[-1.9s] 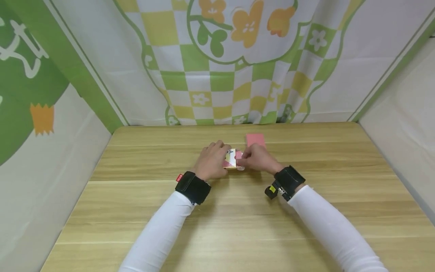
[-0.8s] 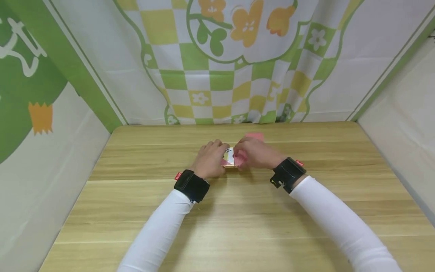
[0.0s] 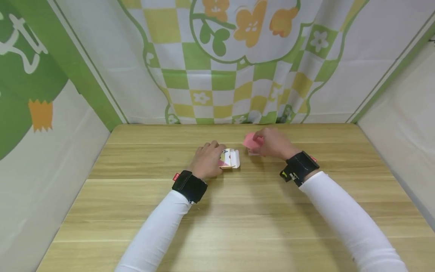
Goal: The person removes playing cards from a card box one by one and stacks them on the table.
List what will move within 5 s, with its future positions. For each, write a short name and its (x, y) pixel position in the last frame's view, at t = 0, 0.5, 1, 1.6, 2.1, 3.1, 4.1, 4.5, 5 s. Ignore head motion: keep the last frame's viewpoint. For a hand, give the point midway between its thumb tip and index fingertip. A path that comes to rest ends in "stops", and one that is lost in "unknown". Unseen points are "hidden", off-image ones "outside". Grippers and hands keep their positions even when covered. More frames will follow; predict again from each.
right hand: (245, 146) (247, 141) (247, 142) (246, 142) (246, 142) (245, 143) (231, 148) (231, 154) (235, 157)

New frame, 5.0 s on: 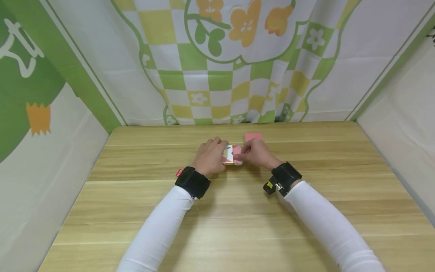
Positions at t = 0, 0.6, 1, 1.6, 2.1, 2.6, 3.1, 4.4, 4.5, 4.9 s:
red-backed playing card: (237, 153) (242, 155) (241, 156) (248, 153) (252, 141) (253, 141) (252, 141) (248, 141) stops
right hand: (233, 157) (236, 155) (234, 158) (244, 155) (246, 144) (248, 145) (246, 141) stops

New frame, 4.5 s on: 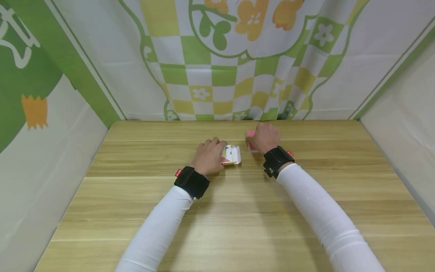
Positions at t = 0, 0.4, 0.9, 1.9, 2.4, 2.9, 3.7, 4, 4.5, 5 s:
red-backed playing card: hidden hidden hidden hidden hidden hidden (243, 155) (242, 156) (243, 155) (256, 144)
right hand: (246, 138) (246, 139) (245, 139) (231, 156) (232, 157) (234, 159) (240, 155) (232, 159) (236, 158) (248, 147)

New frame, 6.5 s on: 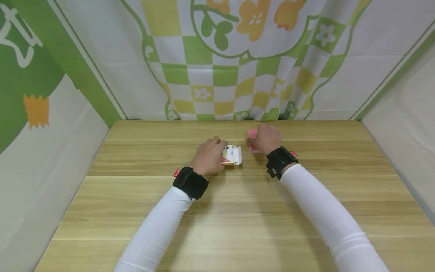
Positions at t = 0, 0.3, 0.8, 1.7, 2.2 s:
playing card box: (230, 155) (229, 155) (230, 155) (231, 153) (227, 144)
right hand: (248, 139) (247, 140) (248, 140) (249, 139) (255, 146)

